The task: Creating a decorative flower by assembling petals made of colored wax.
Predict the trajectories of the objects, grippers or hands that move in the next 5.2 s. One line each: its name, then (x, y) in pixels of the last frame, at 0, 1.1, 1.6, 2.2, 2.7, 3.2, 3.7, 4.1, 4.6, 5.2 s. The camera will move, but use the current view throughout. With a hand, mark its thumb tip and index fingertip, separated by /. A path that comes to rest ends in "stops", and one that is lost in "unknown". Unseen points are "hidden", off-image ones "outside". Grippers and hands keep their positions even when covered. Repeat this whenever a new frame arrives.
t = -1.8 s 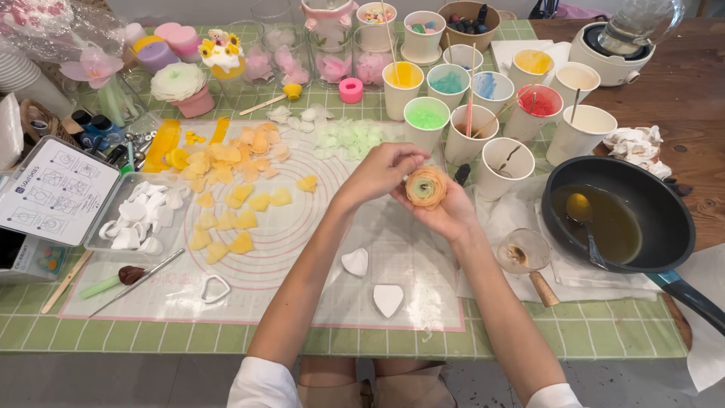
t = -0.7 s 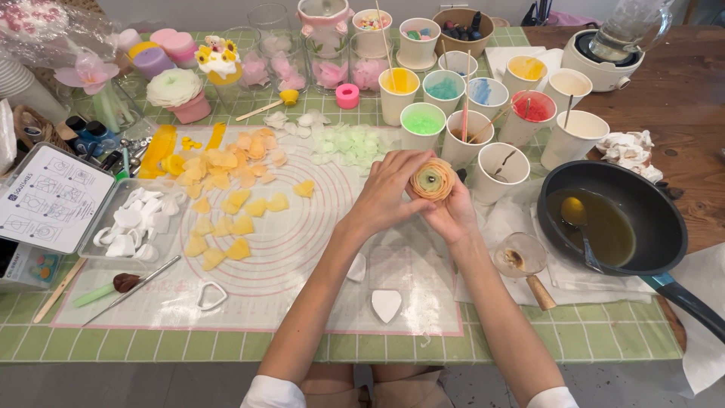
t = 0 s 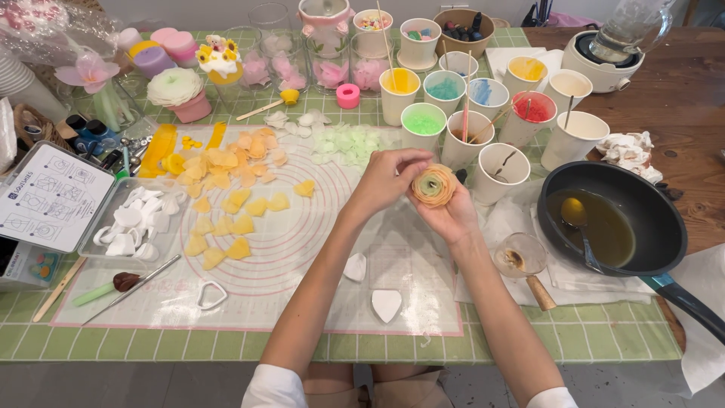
peach wax flower with green center: (434, 185) (433, 185) (430, 187) (434, 185) (434, 184) (432, 185) (422, 184) (410, 185) stops
pale yellow-orange wax petal: hidden hidden hidden hidden hidden (186, 165) (357, 126) (561, 146) hidden hidden
left hand: (424, 166)/(429, 156) (426, 168)/(434, 160) (433, 172)/(442, 171) (261, 133)/(268, 124) (184, 174)/(190, 165) (193, 172)/(188, 168) (351, 122)/(365, 105) (545, 150)/(567, 135) (573, 197)/(580, 196) (571, 201)/(576, 202)
right hand: (443, 171)/(424, 160) (443, 167)/(421, 159) (441, 170)/(423, 158) (442, 174)/(420, 158) (436, 173)/(416, 161) (436, 172)/(414, 161) (429, 172)/(407, 159) (423, 172)/(398, 161) (419, 168)/(398, 159) (423, 167)/(404, 155)

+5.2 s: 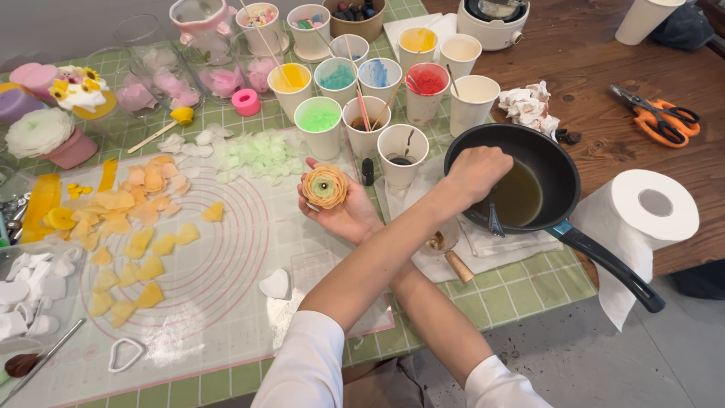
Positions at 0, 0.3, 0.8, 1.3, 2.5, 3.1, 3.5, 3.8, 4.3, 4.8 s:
peach wax flower with green center: (324, 186) (322, 185) (339, 189) (339, 187) (323, 201) (326, 197) (327, 193) (330, 192) (331, 191) (338, 184)
left hand: (489, 172)/(493, 172) (484, 164)/(492, 154) (311, 121)/(316, 93) (318, 163)/(334, 137) (312, 187)/(334, 166) (314, 181)/(335, 160) (318, 171)/(333, 153) (321, 170)/(336, 153) (324, 170)/(336, 154) (317, 159)/(332, 141)
right hand: (332, 169)/(308, 160) (334, 168)/(313, 157) (343, 168)/(317, 156) (347, 170)/(326, 162) (337, 175)/(314, 167) (340, 173)/(317, 166) (344, 171)/(317, 165) (347, 171)/(322, 166) (347, 172)/(321, 164) (348, 167)/(325, 158)

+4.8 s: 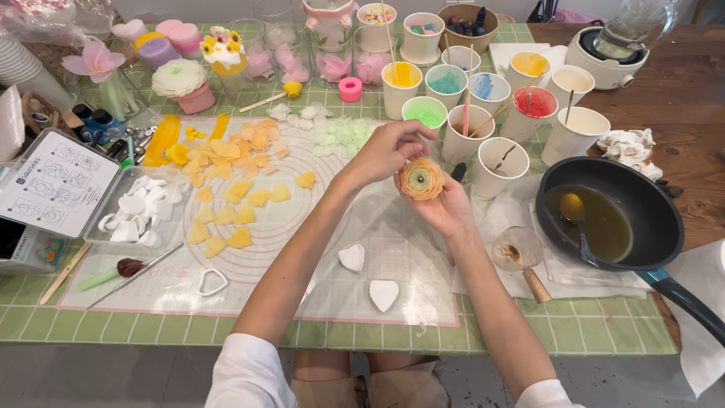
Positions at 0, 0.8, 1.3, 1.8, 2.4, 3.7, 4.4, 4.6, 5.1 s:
pale yellow-orange wax petal: hidden hidden hidden hidden hidden (254, 119) (587, 178) (581, 172) (566, 155)
left hand: (415, 151)/(433, 138) (418, 151)/(430, 139) (401, 143)/(409, 131) (204, 134)/(209, 125) (224, 177)/(216, 175) (248, 114)/(252, 104) (581, 168)/(581, 167) (561, 175)/(569, 174) (558, 183)/(558, 189)
right hand: (434, 166)/(416, 153) (435, 165)/(416, 154) (436, 163)/(412, 148) (437, 165)/(414, 152) (439, 163)/(415, 153) (428, 164)/(405, 152) (420, 162)/(405, 150) (422, 157)/(404, 147) (424, 154)/(407, 143)

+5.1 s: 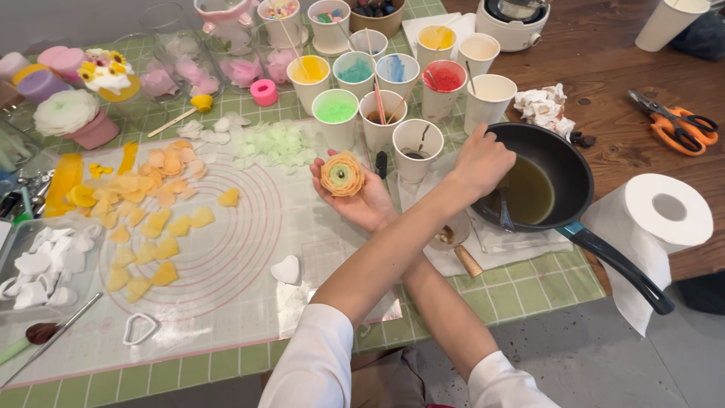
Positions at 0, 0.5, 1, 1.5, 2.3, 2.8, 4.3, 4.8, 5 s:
peach wax flower with green center: (342, 175) (346, 181) (348, 185) (347, 186) (348, 188) (347, 188) (352, 178) (353, 174) (356, 165)
pale yellow-orange wax petal: (486, 141) (467, 126) (332, 157) (338, 167) (341, 171) (340, 169) hidden hidden hidden
left hand: (491, 166)/(492, 172) (459, 123)/(461, 113) (320, 152)/(324, 150) (336, 169)/(340, 166) (331, 171)/(341, 165) (331, 169)/(341, 164) (345, 153)/(351, 154) (342, 147)/(351, 144) (348, 176)/(345, 131)
right hand: (350, 160)/(330, 151) (357, 160)/(329, 150) (351, 155)/(336, 156) (358, 158)/(337, 154) (358, 159)/(341, 158) (357, 160)/(342, 158) (358, 159)/(345, 152) (361, 160)/(344, 152) (368, 156)/(342, 145)

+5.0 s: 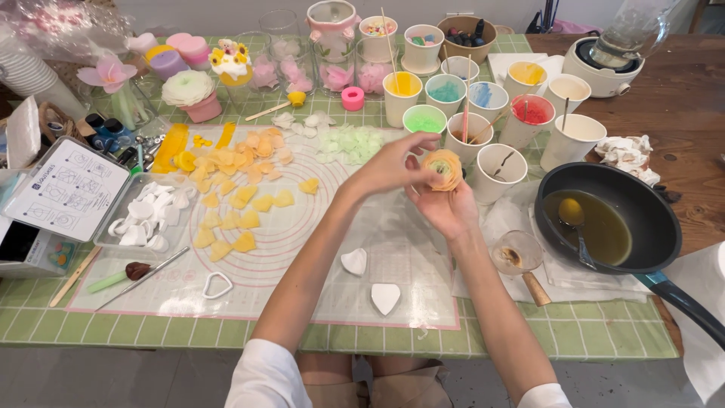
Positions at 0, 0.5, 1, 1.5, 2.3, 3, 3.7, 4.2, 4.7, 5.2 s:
peach wax flower with green center: (441, 170) (432, 172) (431, 165) (430, 164) (436, 175) (444, 175) outside outside outside outside
left hand: (437, 178)/(439, 138) (427, 196)/(459, 131) (438, 202)/(430, 132) (445, 187)/(420, 132) (438, 204)/(421, 144) (449, 203)/(434, 148) (589, 112)/(591, 99) (628, 158)/(624, 160) (580, 174)/(574, 169) (570, 176)/(562, 171)
right hand: (451, 165)/(429, 150) (443, 165)/(415, 154) (448, 163)/(429, 151) (453, 161)/(428, 148) (463, 161)/(429, 145) (462, 165)/(435, 143) outside outside outside outside/(710, 173)

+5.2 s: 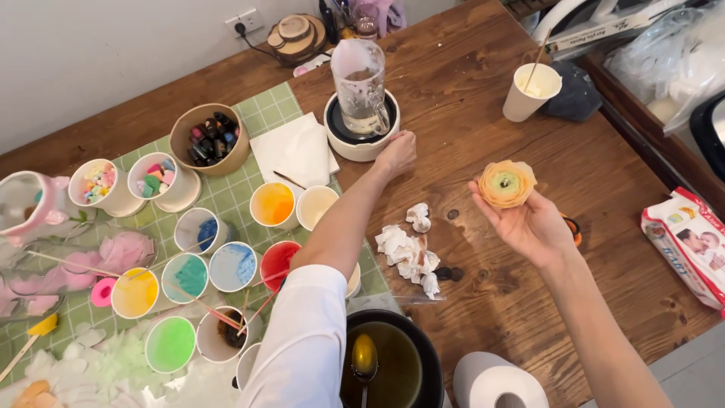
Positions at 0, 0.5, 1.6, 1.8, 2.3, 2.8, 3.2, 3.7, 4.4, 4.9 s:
peach wax flower with green center: (506, 184) (497, 186) (504, 181) (503, 181) (507, 182) (476, 188) (541, 276) outside (409, 403) outside
clear glass pitcher: (360, 87) (360, 87) (371, 77) (357, 77) (337, 73) (206, 246) outside outside outside outside
small glass cup with wooden handle: (307, 386) (307, 386) (307, 386) (307, 386) (307, 386) (307, 386) (307, 386) (307, 386) (347, 380) (381, 393)
left hand: (403, 158)/(395, 153) (408, 151)/(399, 147) (388, 96)/(400, 110) (360, 94)/(372, 109) (324, 89)/(331, 114) (181, 245)/(202, 268) outside outside outside outside
right hand: (520, 180)/(492, 169) (510, 181)/(481, 172) (516, 177)/(487, 166) (516, 177)/(486, 167) (522, 177)/(491, 166) (488, 188)/(457, 177) (551, 276)/(504, 263) outside (423, 405)/(401, 375) outside/(423, 393)

